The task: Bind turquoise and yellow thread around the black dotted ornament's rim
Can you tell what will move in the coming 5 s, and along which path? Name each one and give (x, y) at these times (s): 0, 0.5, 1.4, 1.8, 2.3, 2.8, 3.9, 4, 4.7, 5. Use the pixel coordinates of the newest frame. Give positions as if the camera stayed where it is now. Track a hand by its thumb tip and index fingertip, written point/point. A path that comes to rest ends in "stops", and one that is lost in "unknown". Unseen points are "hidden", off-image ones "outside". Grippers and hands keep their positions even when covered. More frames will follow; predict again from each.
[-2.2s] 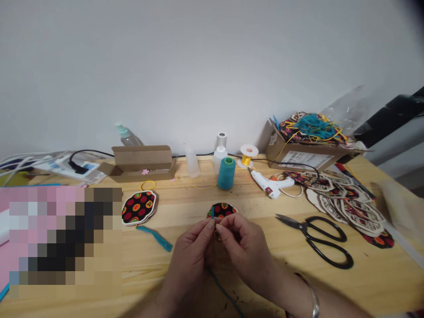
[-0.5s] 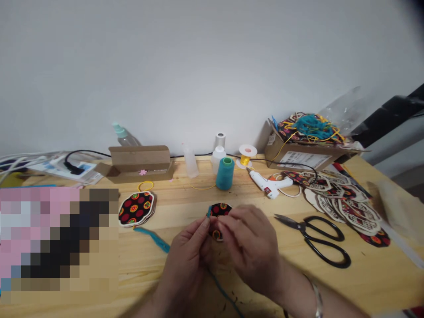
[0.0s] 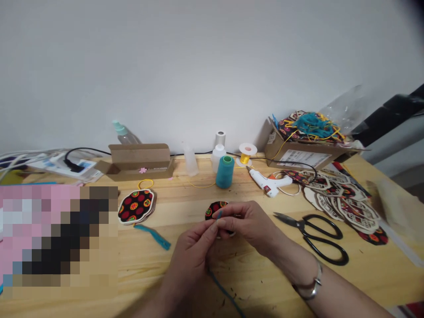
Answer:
turquoise thread bundle: (215, 279) (222, 225) (221, 244) (217, 251) (216, 271) (218, 272) (216, 265) (217, 268) (219, 271) (219, 273)
left hand: (220, 225)/(228, 229) (221, 226)/(227, 230) (223, 229)/(229, 238) (220, 225)/(225, 228) (220, 223)/(226, 229) (222, 223)/(227, 229) (221, 211)/(223, 223) (223, 215)/(223, 230) stops
right hand: (217, 223)/(213, 224) (235, 198)/(233, 205) (228, 275)/(222, 285) outside outside outside (222, 212)/(222, 223) (220, 216)/(217, 223) (222, 213)/(227, 219) (223, 211)/(227, 218)

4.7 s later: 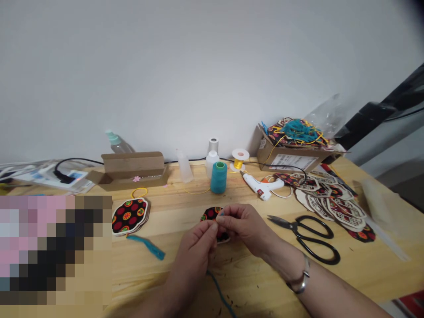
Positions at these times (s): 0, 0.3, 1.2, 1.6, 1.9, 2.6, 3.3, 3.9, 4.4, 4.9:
turquoise thread bundle: (213, 277) (213, 279) (207, 285) (207, 288) (205, 287) (207, 286) (207, 287) (207, 286) (205, 279) (204, 282)
black scissors: (301, 231) (301, 231) (300, 231) (302, 237) (301, 241) (260, 255) (250, 256) (249, 254) (279, 247) (302, 227)
left hand: (220, 222)/(221, 238) (219, 222)/(219, 236) (214, 227)/(218, 233) (214, 227)/(218, 233) (214, 227)/(218, 232) (215, 227)/(219, 230) (216, 229)/(222, 232) (216, 229)/(221, 232) (201, 217)/(210, 224) (187, 214)/(216, 219)
right hand: (215, 218)/(220, 224) (216, 216)/(220, 223) (310, 234)/(296, 222) (314, 244)/(304, 226) (301, 248)/(304, 238) (253, 276)/(271, 280) (237, 264)/(256, 270) (237, 265)/(253, 269) (292, 260)/(293, 259) (299, 232)/(293, 222)

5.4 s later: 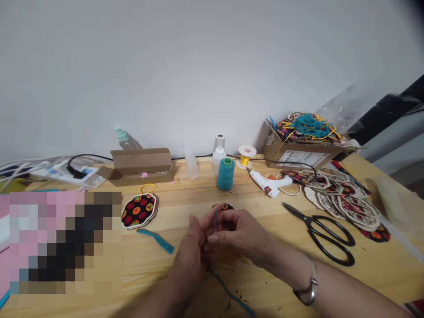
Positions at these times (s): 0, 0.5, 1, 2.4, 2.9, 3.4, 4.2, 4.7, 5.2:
turquoise thread bundle: (213, 274) (216, 275) (220, 278) (209, 270) (211, 214) (208, 265) (215, 268) stops
left hand: (196, 211)/(223, 206) (201, 213)/(221, 207) (224, 224)/(229, 230) (215, 219)/(220, 230) (214, 216)/(219, 227) (214, 217)/(223, 224) (217, 218)/(224, 212) stops
right hand: (209, 241)/(210, 234) (214, 231)/(216, 237) (226, 212)/(225, 216) (246, 176)/(245, 181) (266, 23)/(268, 37) (226, 206)/(232, 213) (222, 225)/(219, 233) stops

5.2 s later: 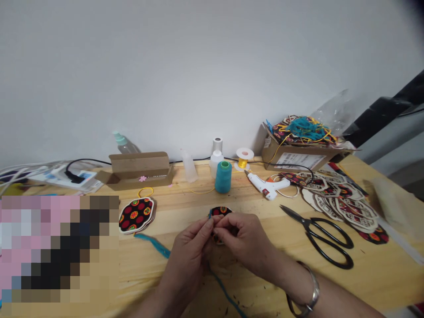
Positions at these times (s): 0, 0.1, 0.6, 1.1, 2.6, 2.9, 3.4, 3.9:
turquoise thread bundle: (214, 274) (214, 273) (216, 275) (217, 278) (223, 215) (219, 244) (219, 264) (213, 272)
left hand: (216, 221)/(223, 215) (215, 220)/(222, 212) (220, 226)/(227, 216) (221, 229)/(230, 219) (220, 228)/(239, 239) (222, 227)/(231, 235) (217, 222)/(223, 229) (218, 222)/(222, 230)
right hand: (218, 229)/(215, 238) (218, 229)/(215, 232) (215, 226)/(213, 218) (218, 223)/(214, 220) (235, 233)/(238, 240) (231, 285)/(229, 297) outside (222, 213)/(224, 224)

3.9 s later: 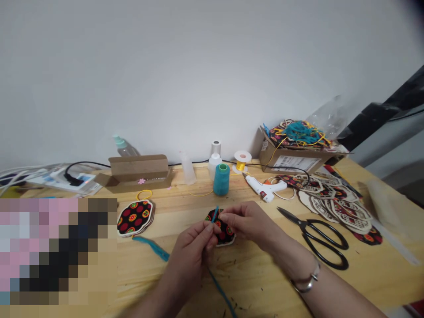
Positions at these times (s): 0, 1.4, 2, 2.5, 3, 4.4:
turquoise thread bundle: (211, 274) (208, 278) (194, 273) (207, 267) (218, 262) hidden
turquoise thread cone: (221, 179) (247, 198) (250, 209) (303, 163) (227, 180) (226, 176)
left hand: (216, 224)/(220, 233) (209, 226)/(217, 232) (185, 220)/(193, 222) unknown
right hand: (220, 215)/(222, 227) (235, 181)/(237, 164) (261, 217)/(253, 204) (316, 146)/(308, 159) (227, 181)/(231, 171) (263, 86)/(258, 92)

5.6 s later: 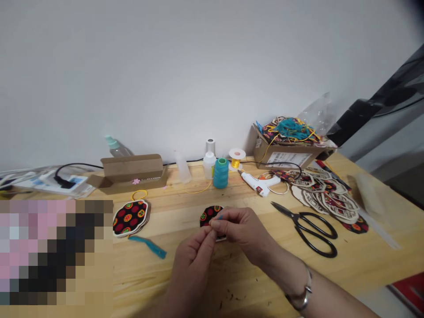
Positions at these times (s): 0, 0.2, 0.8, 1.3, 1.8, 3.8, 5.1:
turquoise thread bundle: (213, 225) (213, 227) (209, 254) (204, 279) stops
black scissors: (301, 222) (301, 222) (301, 222) (301, 224) (266, 241) (251, 242) (281, 215)
left hand: (218, 232)/(226, 236) (213, 227)/(215, 252) unknown
right hand: (211, 223)/(214, 230) (213, 220)/(216, 226) (277, 212)/(274, 207) (324, 239)/(308, 221) (270, 281)/(256, 249) (246, 261)/(247, 261) (285, 226)/(278, 220)

